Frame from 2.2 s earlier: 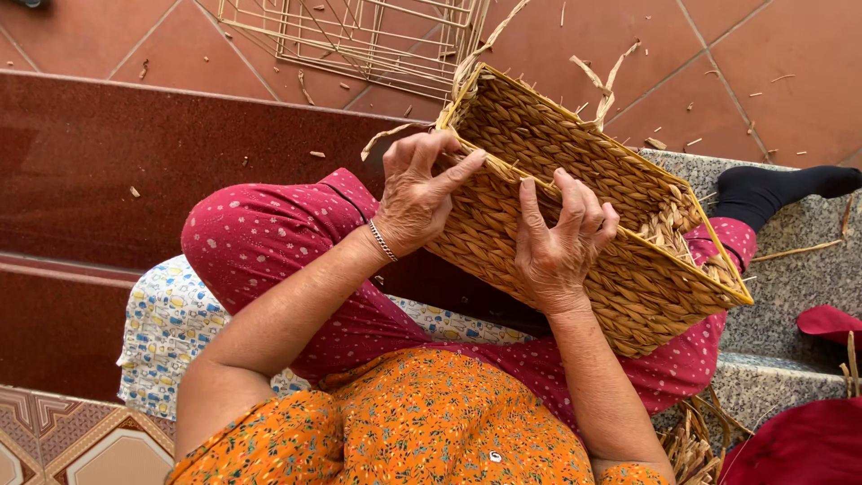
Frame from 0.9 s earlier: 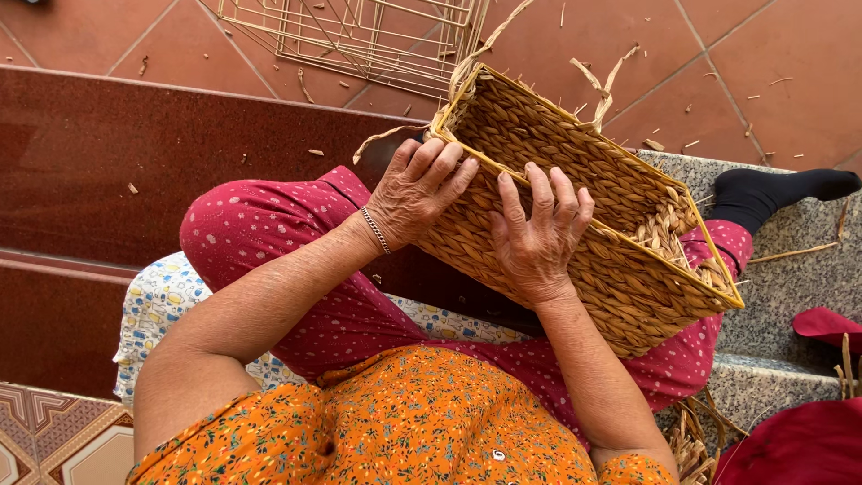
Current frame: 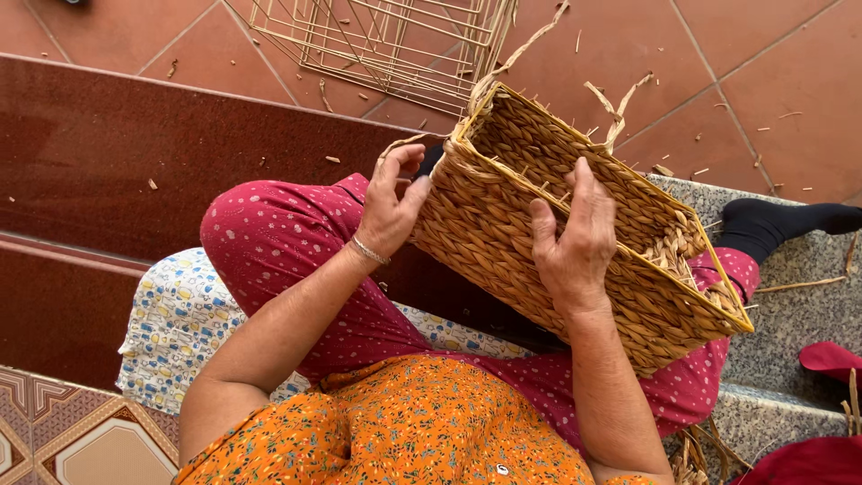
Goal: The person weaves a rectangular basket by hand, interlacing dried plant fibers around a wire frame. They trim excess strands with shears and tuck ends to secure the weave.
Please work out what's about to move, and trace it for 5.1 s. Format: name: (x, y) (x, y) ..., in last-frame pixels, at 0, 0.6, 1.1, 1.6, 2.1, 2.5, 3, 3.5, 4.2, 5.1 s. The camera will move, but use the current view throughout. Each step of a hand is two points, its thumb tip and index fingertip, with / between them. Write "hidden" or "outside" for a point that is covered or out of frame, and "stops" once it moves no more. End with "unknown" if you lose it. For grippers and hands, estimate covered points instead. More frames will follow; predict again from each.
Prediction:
woven rectangular basket: (572, 226) (570, 235) (553, 303) (562, 384) (637, 444) (646, 406) (639, 390) (674, 415) (671, 435) (665, 433)
dark metal shears: hidden hidden hidden hidden hidden hidden hidden hidden outside (606, 444)
long dried fiber strand: (528, 43) (528, 43) (528, 43) (528, 43) (528, 43) (563, 267) (538, 286) (557, 310) hidden (711, 459)
left hand: (425, 178)/(426, 148) (408, 142)/(416, 126) (430, 257)/(443, 216) (432, 404)/(434, 350) outside (639, 481)/(694, 480) (634, 447)/(677, 448) (706, 429)/(706, 416) (753, 468)/(718, 430) (817, 467)/(830, 441)
right hand: (538, 196)/(568, 168) (579, 183)/(582, 214) (807, 289)/(730, 313) (713, 412)/(720, 400) outside outside (648, 459)/(665, 454) (753, 475)/(819, 462) (724, 475)/(751, 481) (563, 436)/(589, 445)

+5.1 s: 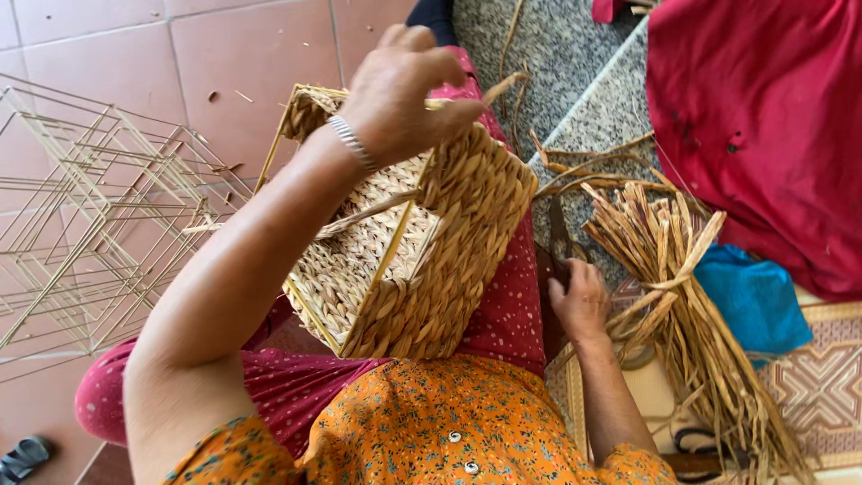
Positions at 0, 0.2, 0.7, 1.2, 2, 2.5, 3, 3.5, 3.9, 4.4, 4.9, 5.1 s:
woven rectangular basket: (404, 229) (393, 238) (389, 236) (365, 236) (370, 212) (368, 207) (369, 201) (377, 202) (375, 201) (364, 204) (373, 215) (379, 210)
dark metal shears: (562, 249) (558, 251) (569, 269) (486, 207) (569, 272) (569, 269) (562, 267) stops
long dried fiber strand: (370, 212) (370, 212) (370, 212) (370, 212) (374, 198) (377, 191) (300, 260) (415, 226) (453, 240) (457, 251) (378, 218) (368, 215)
left hand: (475, 114)/(452, 96) (488, 130)/(477, 126) (498, 128)/(487, 128) (496, 143)/(493, 138) (436, 165)/(417, 152) (355, 187)/(355, 184) (406, 221)/(405, 176) (403, 207)/(423, 204) (405, 235)/(400, 195) (413, 241)/(395, 196) (351, 211)/(369, 226) (400, 232)/(397, 263)
right hand: (556, 283)/(570, 263) (555, 287)/(568, 268) (546, 298)/(565, 244) (457, 237)/(492, 166) (560, 284)/(580, 258) (569, 295)/(582, 273) (471, 250)/(472, 242) (422, 263)/(424, 242) (483, 246)/(491, 263) (496, 300)/(496, 303) (433, 259)/(418, 253) (425, 257)/(421, 221)

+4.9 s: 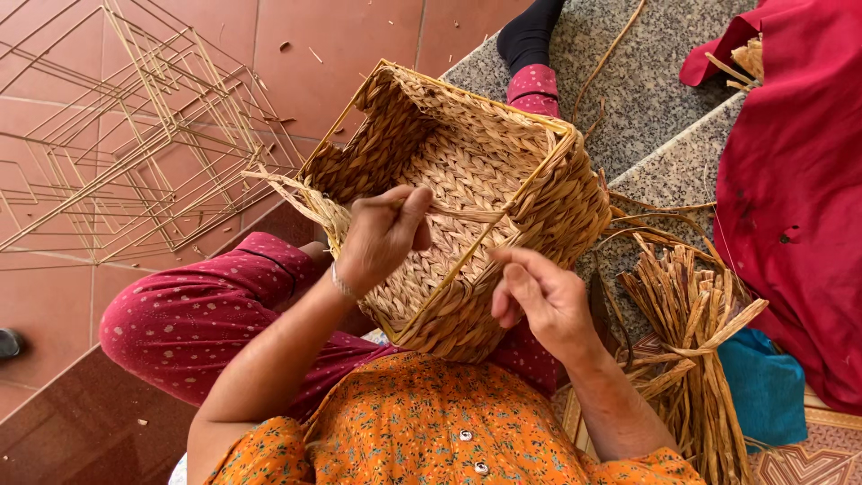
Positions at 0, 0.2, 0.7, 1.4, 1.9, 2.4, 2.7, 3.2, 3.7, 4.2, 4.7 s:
woven rectangular basket: (454, 209) (450, 202) (450, 195) (447, 194) (435, 179) (445, 188) (446, 190) (449, 180) (447, 226) (501, 211) (490, 204)
long dried fiber strand: (458, 213) (434, 202) (512, 271) (430, 233) (505, 291) (445, 241) (485, 255) (499, 291) (375, 259) (369, 264) (362, 270)
left hand: (432, 199)/(441, 217) (461, 227)/(448, 255) (462, 231)/(451, 222) (457, 256)/(440, 266) (475, 296)/(470, 252) (425, 227)/(425, 246) (457, 245)/(434, 257) (471, 270)/(472, 235) (406, 262)/(412, 264) (410, 267)/(399, 217) (424, 240)/(423, 254)
right hand: (509, 270)/(487, 257) (492, 262)/(491, 223) (517, 321)/(532, 334) (480, 263)/(469, 242) (507, 336)/(510, 352) (478, 266)/(471, 233) (488, 266)/(485, 274) (490, 324)/(505, 339) (465, 276)/(464, 272) (465, 301)/(490, 300) (491, 307)/(486, 295)

